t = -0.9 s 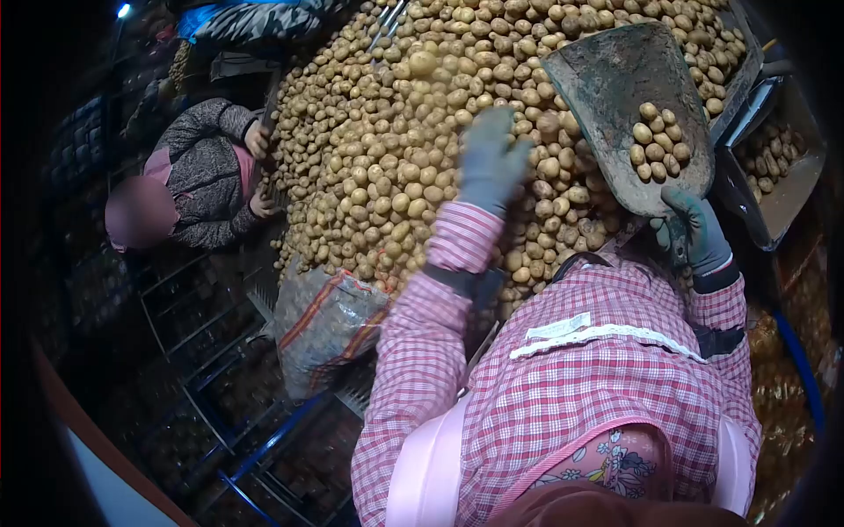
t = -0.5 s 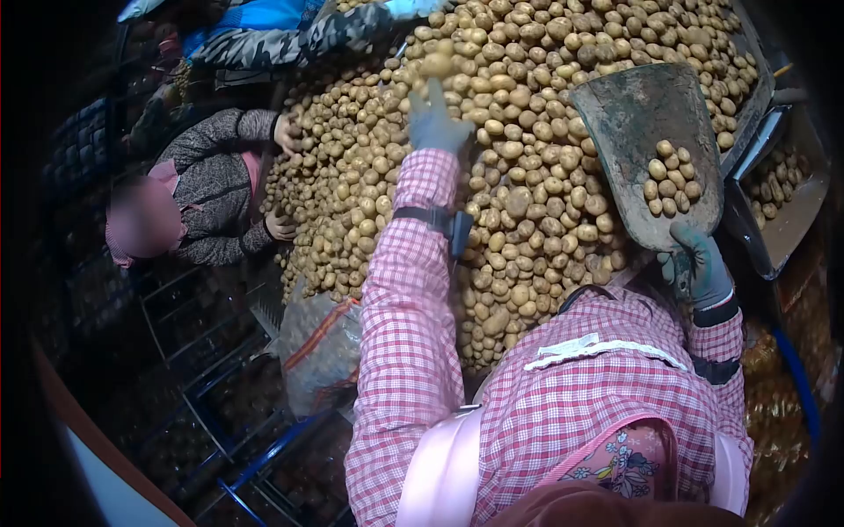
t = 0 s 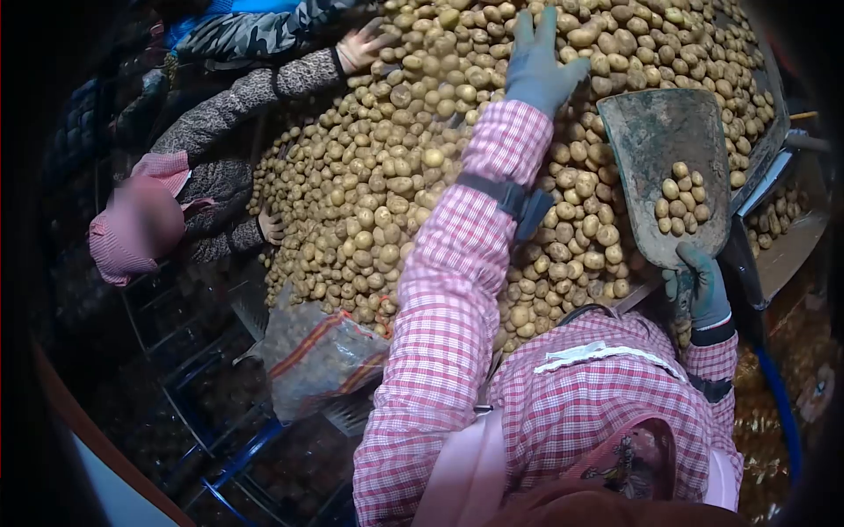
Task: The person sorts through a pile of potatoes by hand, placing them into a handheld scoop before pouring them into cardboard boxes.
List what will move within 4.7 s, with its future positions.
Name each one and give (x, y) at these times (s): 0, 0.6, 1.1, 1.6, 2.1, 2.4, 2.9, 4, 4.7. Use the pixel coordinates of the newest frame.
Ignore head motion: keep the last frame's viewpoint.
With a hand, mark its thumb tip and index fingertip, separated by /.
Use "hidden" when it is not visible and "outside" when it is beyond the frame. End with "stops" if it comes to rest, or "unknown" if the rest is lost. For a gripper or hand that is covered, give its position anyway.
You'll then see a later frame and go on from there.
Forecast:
dirty green scoop: (666, 171) (662, 179) (669, 184) (672, 184) (662, 185) (669, 188) (659, 221) (664, 202) (663, 205)
left hand: (584, 68)/(546, 11) (557, 200)/(525, 160) (558, 214)/(529, 165) (465, 162)/(450, 141) (566, 259)/(554, 215) (536, 183)/(521, 157) (548, 173)/(549, 150) (474, 184)/(470, 172) (442, 156)/(435, 146)
right hand: (686, 246)/(674, 251) (686, 255)/(672, 262) (687, 259)/(674, 269) (691, 261)/(675, 269) (685, 264)/(667, 271) (689, 264)/(672, 272) (681, 292)/(671, 300) (689, 273)/(677, 277) (687, 274)/(676, 282)

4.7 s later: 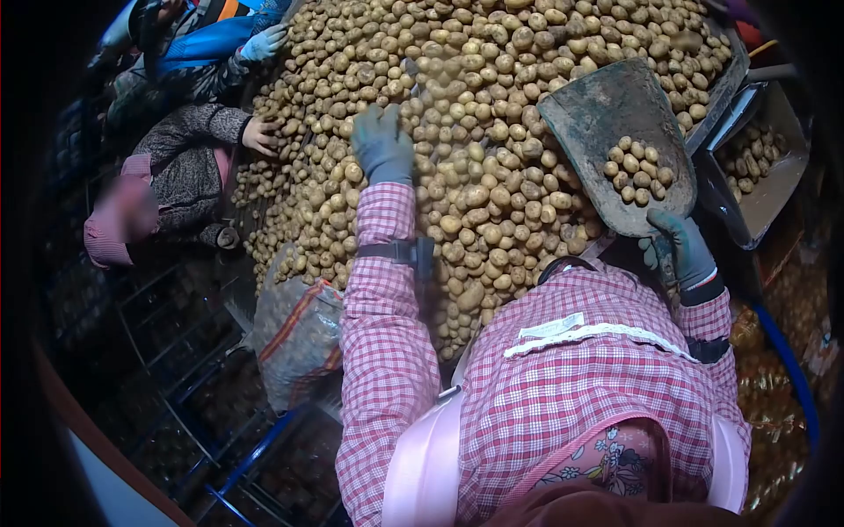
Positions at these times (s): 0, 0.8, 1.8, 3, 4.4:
dirty green scoop: (620, 145) (619, 144) (605, 141) (605, 167) (592, 162)
small yellow potato: hidden hidden hidden (464, 121) (538, 134)
left hand: (404, 124)/(397, 116) (429, 207)/(409, 165) (447, 145)/(443, 136) (469, 149)/(463, 137) (465, 113)/(466, 102)
right hand: (656, 211)/(646, 222) (654, 209)/(645, 216) (647, 208)/(636, 219) (645, 230)/(636, 237) (636, 223)/(626, 229)

